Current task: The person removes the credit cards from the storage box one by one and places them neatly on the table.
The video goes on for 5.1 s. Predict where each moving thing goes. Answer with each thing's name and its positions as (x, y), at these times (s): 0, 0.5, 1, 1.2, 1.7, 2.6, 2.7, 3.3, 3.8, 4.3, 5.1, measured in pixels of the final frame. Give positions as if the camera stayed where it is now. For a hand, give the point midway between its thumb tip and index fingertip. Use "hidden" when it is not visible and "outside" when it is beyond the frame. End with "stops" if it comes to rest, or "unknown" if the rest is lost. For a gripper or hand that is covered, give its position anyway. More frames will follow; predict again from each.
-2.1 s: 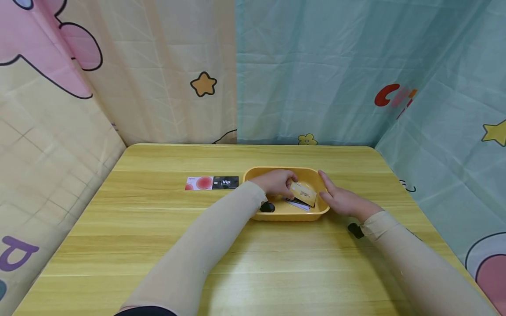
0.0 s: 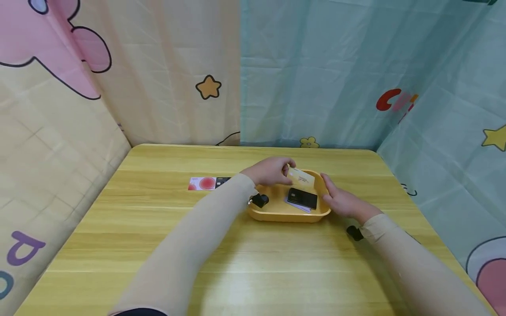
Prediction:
gold VIP card: (301, 178) (271, 161) (232, 159) (219, 162) (190, 170) (177, 181) stops
left hand: (293, 176) (262, 160) (223, 159) (208, 162) (179, 171) (165, 181) stops

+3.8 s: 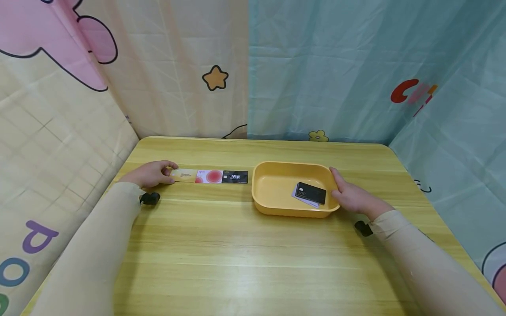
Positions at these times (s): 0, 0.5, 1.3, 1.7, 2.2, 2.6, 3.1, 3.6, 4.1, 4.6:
left hand: (173, 176) (173, 177) (173, 176) (173, 177) (173, 176) (173, 172) (198, 153) (247, 154) (273, 160) (282, 165)

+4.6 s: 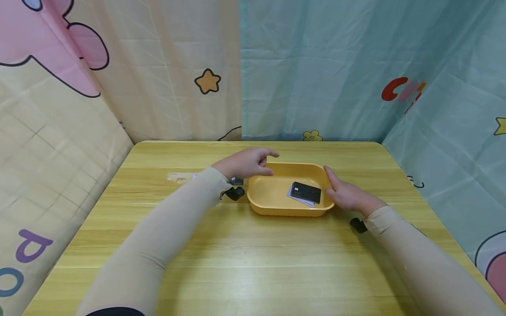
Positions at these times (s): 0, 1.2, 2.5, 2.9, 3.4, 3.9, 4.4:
left hand: (276, 165) (288, 173) (296, 185) (296, 190) (295, 189) stops

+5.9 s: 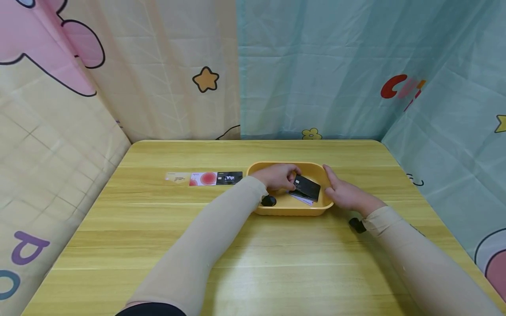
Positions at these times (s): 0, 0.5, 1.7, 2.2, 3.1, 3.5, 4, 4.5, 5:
plain black chip card: (307, 187) (307, 186) (308, 185) (298, 172) (263, 161) (237, 166) (227, 180) (227, 191) (228, 192)
left hand: (298, 183) (298, 182) (299, 179) (288, 168) (250, 159) (224, 166) (213, 180) (215, 191) (216, 193)

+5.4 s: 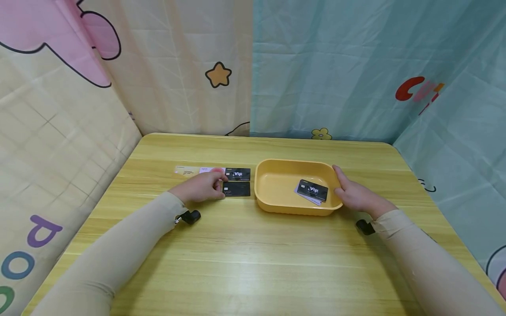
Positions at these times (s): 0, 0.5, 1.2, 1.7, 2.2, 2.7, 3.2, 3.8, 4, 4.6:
left hand: (224, 190) (225, 190) (225, 190) (225, 190) (227, 190) (227, 190) (227, 190) (227, 190) (226, 190) (228, 174)

